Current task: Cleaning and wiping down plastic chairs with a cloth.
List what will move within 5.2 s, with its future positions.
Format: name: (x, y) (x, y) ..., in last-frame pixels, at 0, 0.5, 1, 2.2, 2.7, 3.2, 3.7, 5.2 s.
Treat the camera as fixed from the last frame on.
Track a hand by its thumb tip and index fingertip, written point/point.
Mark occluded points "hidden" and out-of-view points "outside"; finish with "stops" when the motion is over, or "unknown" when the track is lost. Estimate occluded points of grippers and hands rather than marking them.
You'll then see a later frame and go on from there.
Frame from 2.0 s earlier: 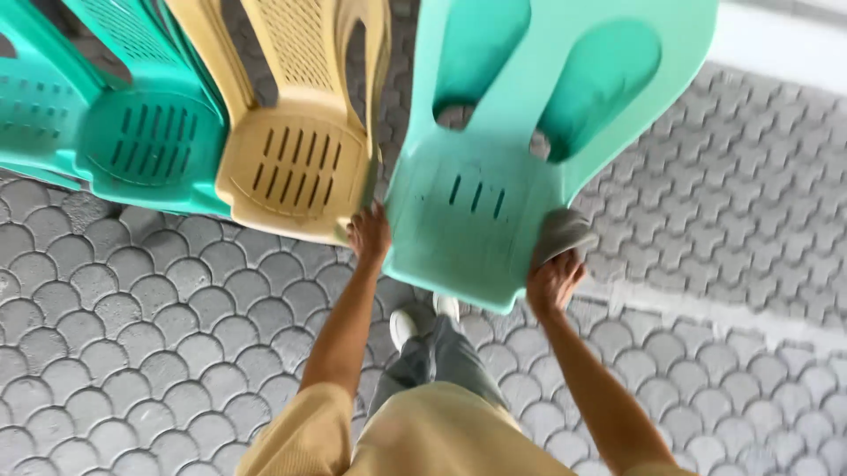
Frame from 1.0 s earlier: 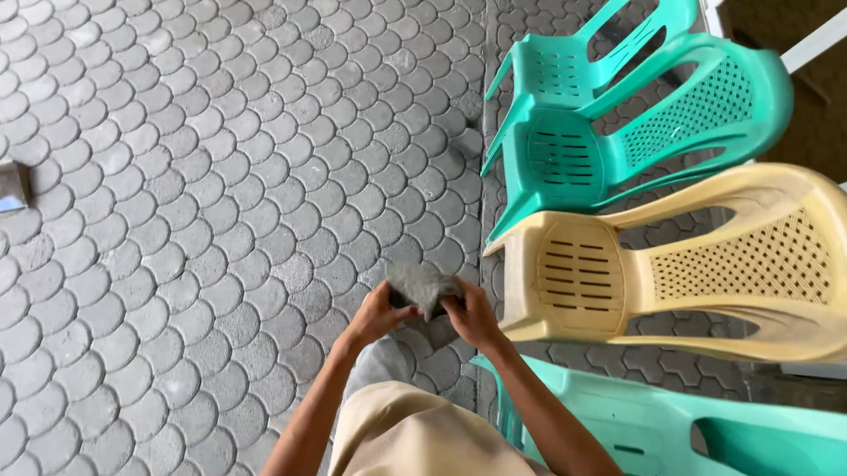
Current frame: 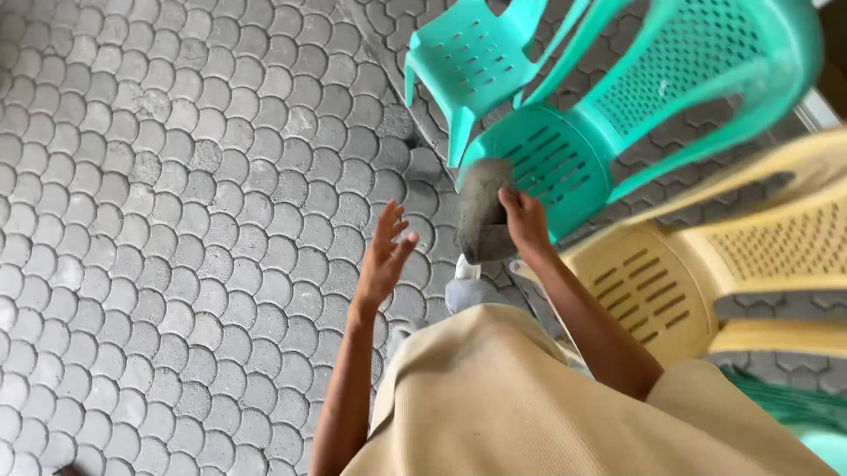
dark grey cloth: (486, 212) (440, 113) outside outside outside outside outside outside
turquoise plastic chair with short seat slots: (479, 53) (479, 53) (479, 53) (456, 56) (415, 88) (383, 88) (347, 51) outside
left hand: (416, 238)/(393, 204) (328, 112)/(334, 119) outside outside outside (329, 9)/(339, 5) outside outside
right hand: (498, 196)/(500, 206) (443, 93)/(455, 104) outside outside outside (339, 4)/(357, 14) outside outside

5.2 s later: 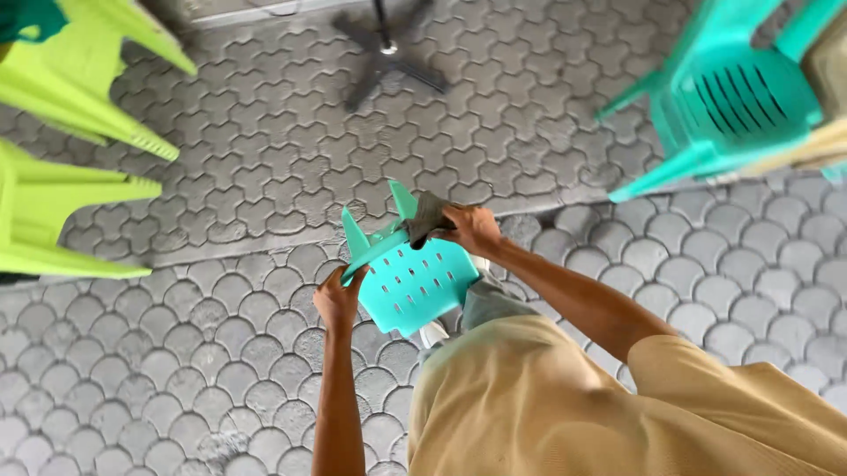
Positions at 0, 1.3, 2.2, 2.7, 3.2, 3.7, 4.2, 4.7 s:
dark grey cloth: (426, 219) (695, 116) (541, 178) (528, 174) (524, 168) (519, 161) (554, 168) hidden
turquoise plastic chair with short seat slots: (408, 264) (585, 136) (557, 185) (555, 180) stops
left hand: (369, 267)/(355, 277) (536, 187)/(523, 188) (493, 170)/(492, 177) (494, 172)/(494, 182) (492, 170)/(493, 183) (488, 173)/(490, 184) (491, 172)/(491, 184) (494, 178)/(493, 184)
right hand: (433, 236)/(451, 223) (685, 138)/(691, 131) (521, 185)/(528, 177) (513, 167)/(513, 161) unknown

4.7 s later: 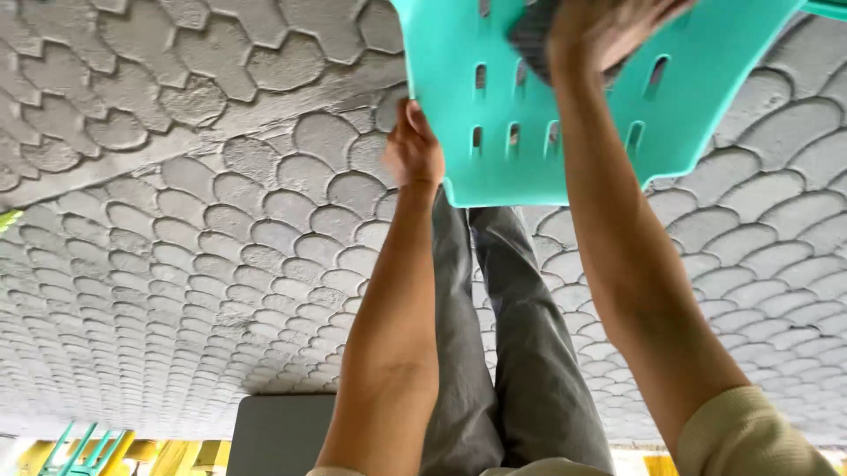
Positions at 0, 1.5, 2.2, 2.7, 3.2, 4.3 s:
dark grey cloth: hidden (469, 149) (623, 148) hidden hidden (446, 58)
turquoise plastic chair with short seat slots: (556, 86) (566, 132) (518, 128) (534, 119) (538, 104) (528, 322)
left hand: (410, 111)/(415, 108) (399, 112)/(407, 100) (385, 116)/(419, 127) (389, 118)/(416, 131) (384, 116)/(415, 128) (275, 137)/(406, 95)

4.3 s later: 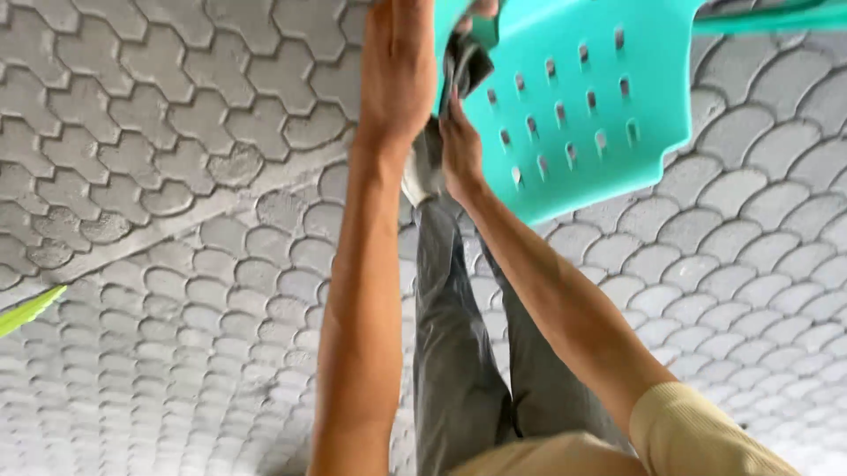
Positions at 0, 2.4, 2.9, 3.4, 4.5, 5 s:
dark grey cloth: (463, 66) hidden hidden outside (550, 2) outside
turquoise plastic chair with short seat slots: (549, 99) outside outside outside outside outside

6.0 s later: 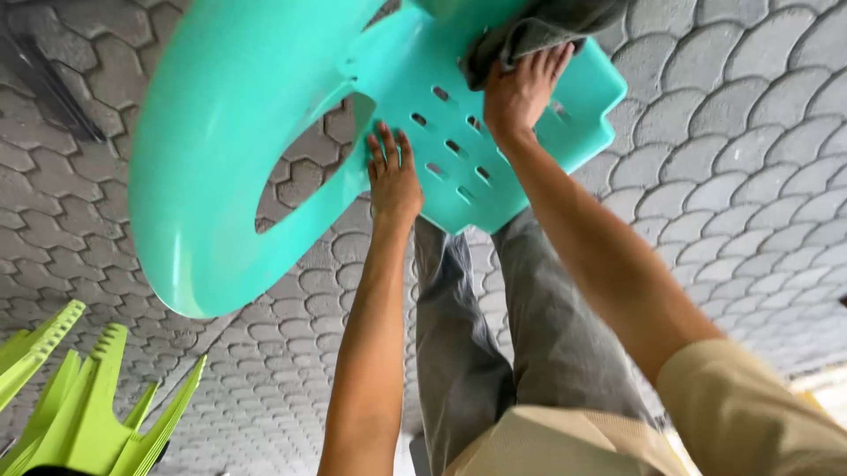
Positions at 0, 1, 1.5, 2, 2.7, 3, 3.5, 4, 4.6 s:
dark grey cloth: (536, 33) (545, 39) outside (635, 162) (766, 353) outside hidden hidden hidden
turquoise plastic chair with short seat slots: (404, 112) (395, 126) (391, 114) (488, 213) outside outside hidden hidden hidden
left hand: (403, 175)/(396, 126) (388, 171)/(383, 173) (372, 169)/(379, 171) (371, 243)/(359, 231) (678, 274)/(618, 217) outside unknown
right hand: (498, 56)/(513, 33) (554, 24)/outside (591, 2)/(578, 31) (634, 186)/(615, 190) (752, 372)/(718, 344) outside unknown

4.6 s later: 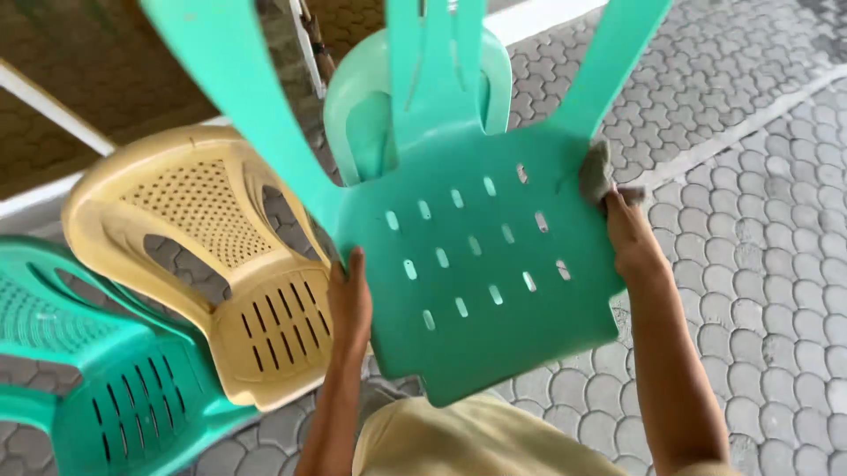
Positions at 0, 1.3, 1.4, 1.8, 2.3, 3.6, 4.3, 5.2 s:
dark grey cloth: (602, 176) (515, 175) (515, 176) (518, 182) (498, 190) (241, 438) (119, 448) (154, 351)
turquoise plastic chair with short seat slots: (463, 198) (452, 224) (451, 224) (458, 194) (446, 215) (421, 281) (421, 281) hidden
left hand: (358, 250)/(366, 267) (401, 269)/(373, 268) (393, 257)/(377, 272) (395, 259)/(385, 279) (415, 314)/(392, 313) outside outside (86, 441)/(88, 457)
right hand: (607, 183)/(601, 199) (516, 192)/(529, 210) (513, 185)/(524, 208) (512, 191)/(522, 214) (488, 238)/(491, 235) (226, 427)/(269, 413) (129, 453)/(130, 431) (149, 371)/(139, 351)

